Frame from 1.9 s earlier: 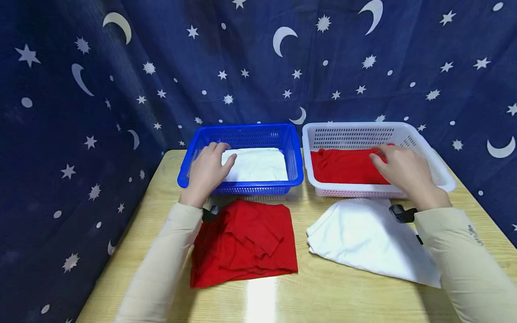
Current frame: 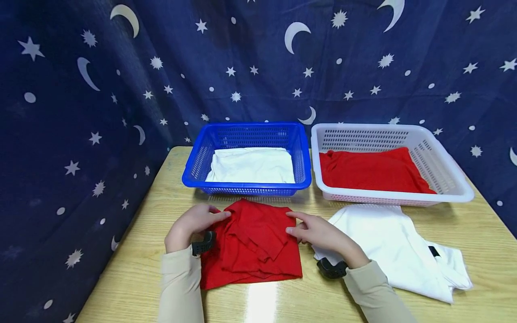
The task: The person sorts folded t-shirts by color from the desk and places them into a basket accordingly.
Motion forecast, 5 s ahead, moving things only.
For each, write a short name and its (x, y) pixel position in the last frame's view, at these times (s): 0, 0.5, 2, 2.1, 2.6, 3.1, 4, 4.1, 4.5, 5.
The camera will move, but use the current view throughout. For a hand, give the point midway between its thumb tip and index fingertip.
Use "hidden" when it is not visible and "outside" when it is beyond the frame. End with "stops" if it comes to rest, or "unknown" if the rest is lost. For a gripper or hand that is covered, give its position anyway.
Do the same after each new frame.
folded red t-shirt: (250, 242) (255, 240) (262, 240) (263, 241) (284, 234) (304, 208) (314, 168) (314, 168) (322, 162) (329, 163)
left hand: (223, 221) (239, 216) (250, 218) (252, 219) (267, 210) (270, 179) (267, 150) (269, 150) (280, 150) (290, 150)
right hand: (288, 224) (280, 224) (286, 234) (287, 235) (315, 225) (348, 190) (351, 163) (347, 162) (356, 157) (362, 157)

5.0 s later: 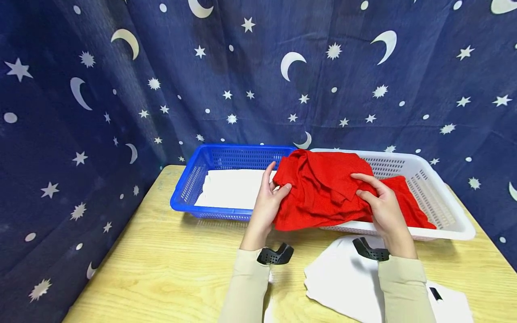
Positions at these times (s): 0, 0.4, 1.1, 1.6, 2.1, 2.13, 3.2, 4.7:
folded red t-shirt: (324, 188) (332, 188) (353, 188) (355, 187) (359, 189) (359, 189) (361, 191) (359, 197)
left hand: (285, 173) (305, 186) (324, 195) (331, 193) (337, 196) (337, 196) (338, 200) (331, 213)
right hand: (358, 183) (361, 183) (386, 184) (385, 183) (391, 185) (391, 186) (396, 185) (395, 181)

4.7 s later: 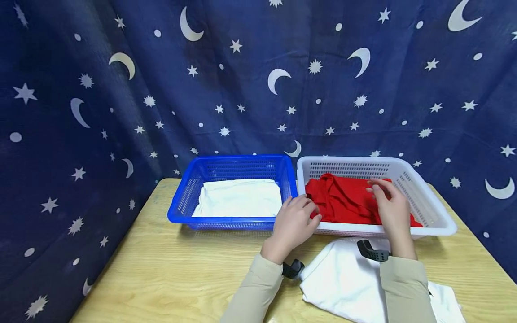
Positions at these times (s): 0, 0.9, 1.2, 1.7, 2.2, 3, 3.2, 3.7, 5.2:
folded white t-shirt with black tag: (372, 283) (372, 283) (372, 283) (372, 283) (372, 283) (352, 285) (340, 283) (334, 284) (349, 280)
left hand: (320, 215) (328, 248) (320, 257) (312, 261) (306, 268) (310, 263) (310, 263) (309, 259) (313, 272)
right hand: (378, 182) (423, 233) (425, 250) (429, 261) (436, 279) (397, 260) (383, 260) (369, 271) (389, 266)

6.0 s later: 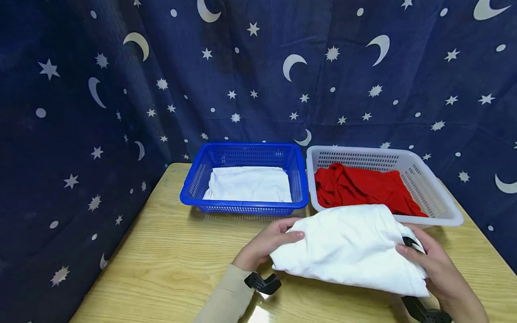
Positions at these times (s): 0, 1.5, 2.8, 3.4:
folded white t-shirt with black tag: (350, 249) (290, 193) (259, 173) (247, 178)
left hand: (309, 232) (256, 182) (221, 163) (215, 167)
right hand: (399, 238) (333, 181) (297, 166) (284, 173)

